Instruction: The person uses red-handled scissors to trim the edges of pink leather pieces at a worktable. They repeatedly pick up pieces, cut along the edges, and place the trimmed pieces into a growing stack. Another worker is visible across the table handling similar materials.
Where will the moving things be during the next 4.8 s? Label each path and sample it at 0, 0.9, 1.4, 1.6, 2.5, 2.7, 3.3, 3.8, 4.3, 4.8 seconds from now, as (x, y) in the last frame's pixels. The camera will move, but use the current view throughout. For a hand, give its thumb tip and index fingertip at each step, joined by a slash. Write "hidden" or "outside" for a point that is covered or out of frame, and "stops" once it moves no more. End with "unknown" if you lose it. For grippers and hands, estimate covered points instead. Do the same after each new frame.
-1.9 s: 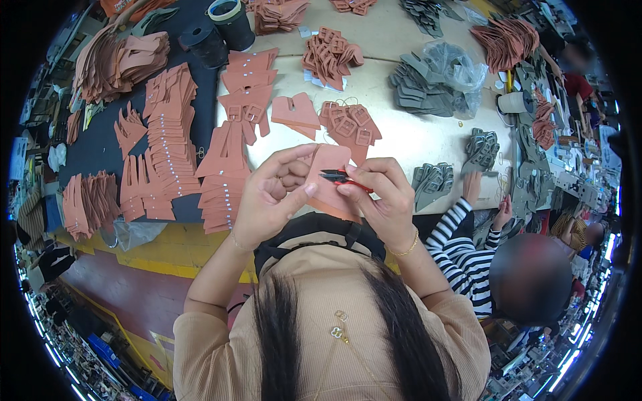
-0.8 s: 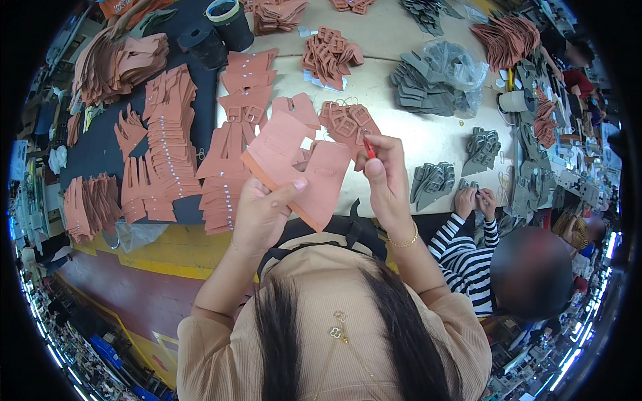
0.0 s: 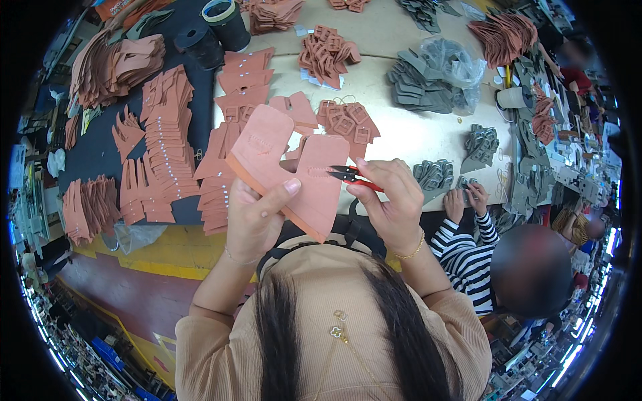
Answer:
red-handled thread snips: (354, 177) (357, 176) (354, 175) (353, 175) (337, 176) (339, 176) (358, 167) (377, 162) (340, 171) (335, 178)
pink notched leather piece: (288, 180) (288, 179) (289, 180) (287, 177) (284, 178) (283, 179) (287, 170) (286, 115) stops
pink notched leather piece: hidden hidden hidden hidden hidden hidden hidden (309, 165) (307, 166) (327, 185)
left hand: (294, 181)/(283, 144) (296, 183)/(286, 144) (297, 181)/(285, 143) (296, 181)/(284, 143) (298, 184)/(285, 151) (299, 184)/(286, 155) (294, 170)/(282, 141) (287, 162)/(271, 157) (296, 174)/(295, 169) (305, 188)/(310, 173)
right hand: (350, 186)/(360, 164) (353, 185)/(363, 163) (345, 187)/(361, 166) (345, 186)/(360, 164) (336, 191)/(347, 162) (335, 190)/(347, 161) (346, 177)/(356, 155) (367, 169)/(374, 151) (335, 179)/(339, 160) (335, 189)/(340, 164)

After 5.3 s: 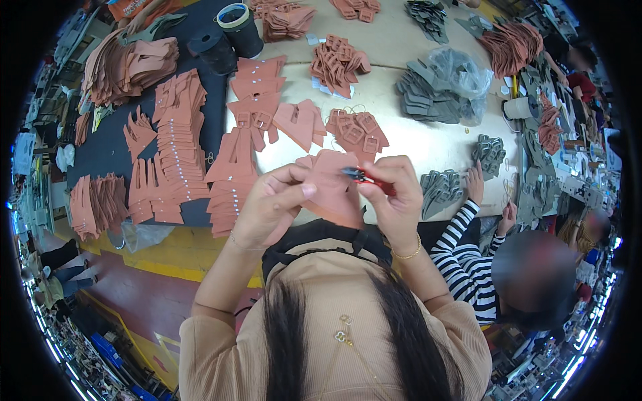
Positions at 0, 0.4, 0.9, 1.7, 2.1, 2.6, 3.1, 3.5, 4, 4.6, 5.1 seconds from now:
red-handled thread snips: (364, 178) (369, 186) (367, 189) (357, 184) (353, 186) (382, 168) (375, 171) (348, 177) (344, 180) (378, 178) (357, 190)
pink notched leather piece: (334, 190) (320, 189) (318, 191) (308, 187) (306, 185) (299, 141) (299, 125) (299, 125) (299, 125) hidden hidden
pink notched leather piece: hidden hidden hidden hidden hidden hidden (318, 173) (318, 178) (335, 190) (319, 197) (311, 195)
left hand: (306, 184)/(316, 174) (283, 163)/(307, 149) (306, 191)/(305, 153) (317, 190)/(307, 151) (317, 193)/(307, 156) (296, 139)/(291, 125) (303, 178)/(294, 170) (302, 176)/(302, 171) (313, 190)/(315, 177) (282, 159)/(312, 149) (289, 177)/(305, 152)
right hand: (354, 189)/(365, 166) (361, 198)/(373, 175) (362, 199)/(374, 178) (354, 199)/(367, 171) (352, 197)/(361, 172) (372, 175)/(381, 156) (366, 178)/(373, 160) (346, 185)/(349, 167) (342, 193)/(349, 171) (365, 187)/(376, 165) (354, 202)/(363, 176)

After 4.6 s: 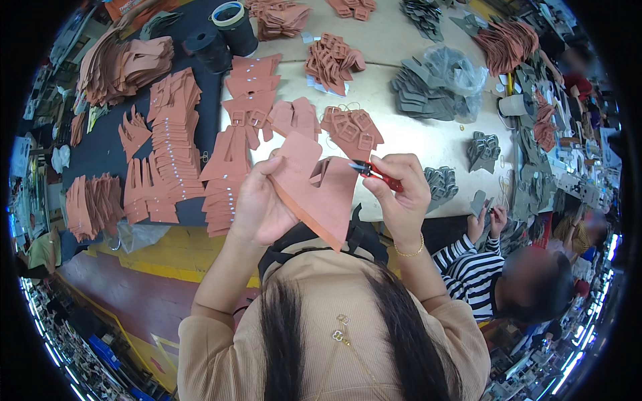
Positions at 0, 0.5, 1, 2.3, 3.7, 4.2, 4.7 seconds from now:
red-handled thread snips: (373, 173) (352, 186) (347, 184) (344, 172) (361, 186) (356, 185) (368, 177)
pink notched leather piece: (314, 193) (306, 192) (303, 189) (308, 111) stops
pink notched leather piece: hidden hidden hidden (332, 179) (311, 190) stops
left hand: (277, 156)/(307, 146) (284, 174)/(299, 148) (290, 179)/(299, 148) (307, 172)/(306, 158) (270, 162)/(295, 144) (282, 169)/(300, 146) (282, 163)/(304, 145)
right hand: (360, 183)/(371, 161) (349, 198)/(358, 172) (348, 192)/(354, 171) (342, 182)/(349, 160) (355, 196)/(364, 173) (353, 194)/(361, 173) (358, 189)/(367, 164)

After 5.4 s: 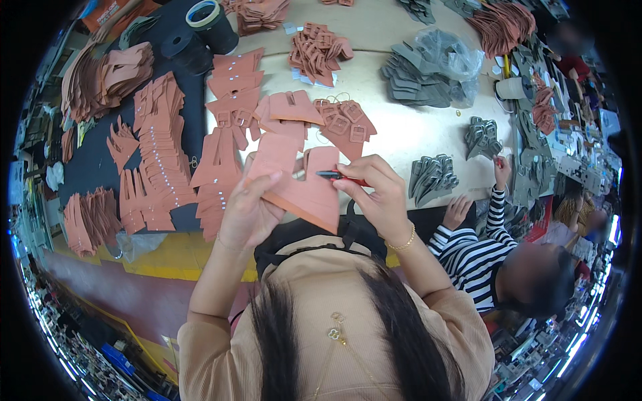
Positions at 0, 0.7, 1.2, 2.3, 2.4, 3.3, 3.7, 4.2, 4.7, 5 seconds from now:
red-handled thread snips: (341, 176) (375, 151) (296, 113) (350, 169) (344, 160) (320, 119) (325, 124) (320, 138) (329, 171) (317, 117)
pink notched leather piece: (297, 187) (284, 100) hidden hidden hidden hidden hidden hidden hidden hidden
stack of pink leather pieces: (286, 118) (286, 118) (285, 118) (282, 139) (282, 139) (285, 140) (287, 140) (285, 149) (296, 179) (288, 174)
left hand: (272, 171)/(277, 147) (260, 102)/(253, 99) (266, 115)/(272, 120) (292, 179)/(284, 169) (273, 163)/(264, 155) (264, 132)/(264, 137) (276, 133)/(270, 138) (274, 122)/(268, 117) (274, 140)/(269, 139) (270, 138)/(269, 138)
right hand: (342, 183)/(346, 168) (367, 153)/(373, 144) (305, 113)/(299, 98) (338, 167)/(334, 167) (334, 158)/(332, 159) (306, 119)/(315, 122) (316, 127)/(322, 130) (313, 141)/(318, 143) (321, 175)/(329, 174) (305, 127)/(308, 127)

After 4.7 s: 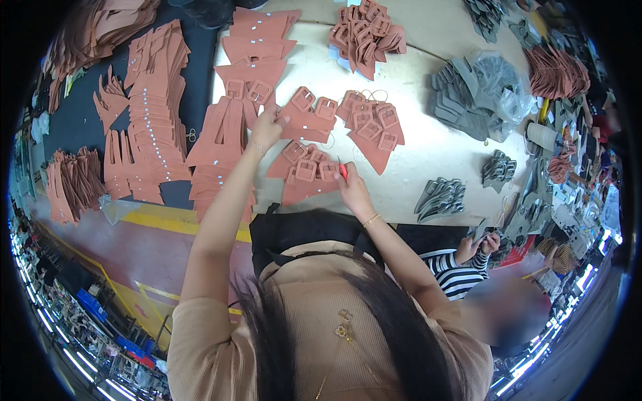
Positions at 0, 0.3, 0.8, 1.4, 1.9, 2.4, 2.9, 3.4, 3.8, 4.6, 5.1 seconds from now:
red-handled thread snips: (343, 170) (349, 116) (344, 120) (317, 178) (387, 180) (374, 138) (355, 82) (341, 128) (347, 133) (386, 104) (396, 130)
pink leather piece with buckles: hidden hidden hidden hidden (302, 170) (302, 170) (302, 170) (309, 171) (313, 129) (321, 74) (317, 72)
pink leather piece with buckles: hidden hidden hidden hidden (374, 186) (350, 136) (315, 82) (316, 81) (316, 81) hidden hidden
pink leather piece with buckles: hidden hidden hidden hidden (330, 104) (312, 92) hidden hidden hidden hidden hidden
left hand: (288, 120)/(283, 116) (285, 116)/(282, 114) (281, 159)/(272, 148) (279, 165)/(274, 159) (303, 100)/(302, 98) (295, 86)/(293, 85) (276, 123)/(268, 110) (298, 174)/(294, 162) (317, 114)/(320, 96) (303, 73)/(312, 52) (359, 124)/(355, 97)
right hand: (334, 173)/(342, 173) (334, 125)/(335, 123) (337, 126)/(341, 121) (310, 185)/(317, 171) (380, 186)/(385, 177) (365, 144)/(375, 135) (338, 85)/(347, 87) (335, 130)/(340, 128) (334, 127)/(327, 119) (378, 103)/(379, 95) (392, 132)/(396, 122)

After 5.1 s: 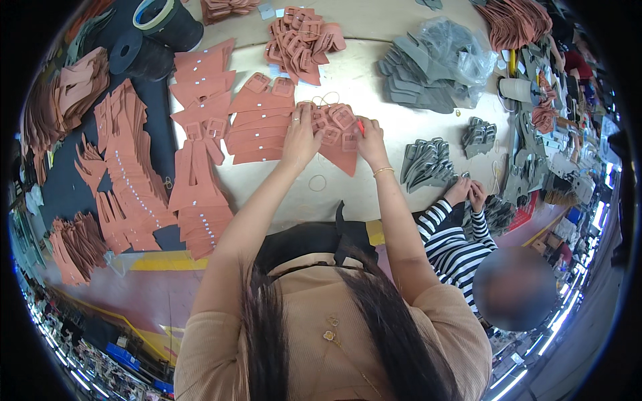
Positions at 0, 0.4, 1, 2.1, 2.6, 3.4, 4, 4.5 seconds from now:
red-handled thread snips: (360, 126) (364, 144) (352, 138) (338, 187) (359, 210) (350, 263) (372, 138) (356, 147)
pile of pink buckled leather pieces: (336, 134) (331, 138) (327, 139) (299, 225) stops
pink notched leather piece: hidden hidden hidden (297, 160) (281, 208) (295, 274) (339, 140) (339, 121)
pink notched leather piece: hidden hidden hidden hidden hidden hidden (293, 175) (300, 163)
left hand: (320, 131)/(309, 106) (324, 163)/(318, 131) (342, 155)/(309, 130) (277, 174)/(268, 165) (253, 217)/(262, 182) (267, 306)/(274, 241) (275, 165)/(268, 153) (294, 171)/(284, 166)
right hand: (356, 129)/(358, 119) (356, 146)/(359, 142) (343, 141)/(344, 139) (332, 191)/(335, 180) (343, 221)/(352, 191) (346, 267)/(352, 257) (354, 139)/(353, 138) (350, 146)/(354, 140)

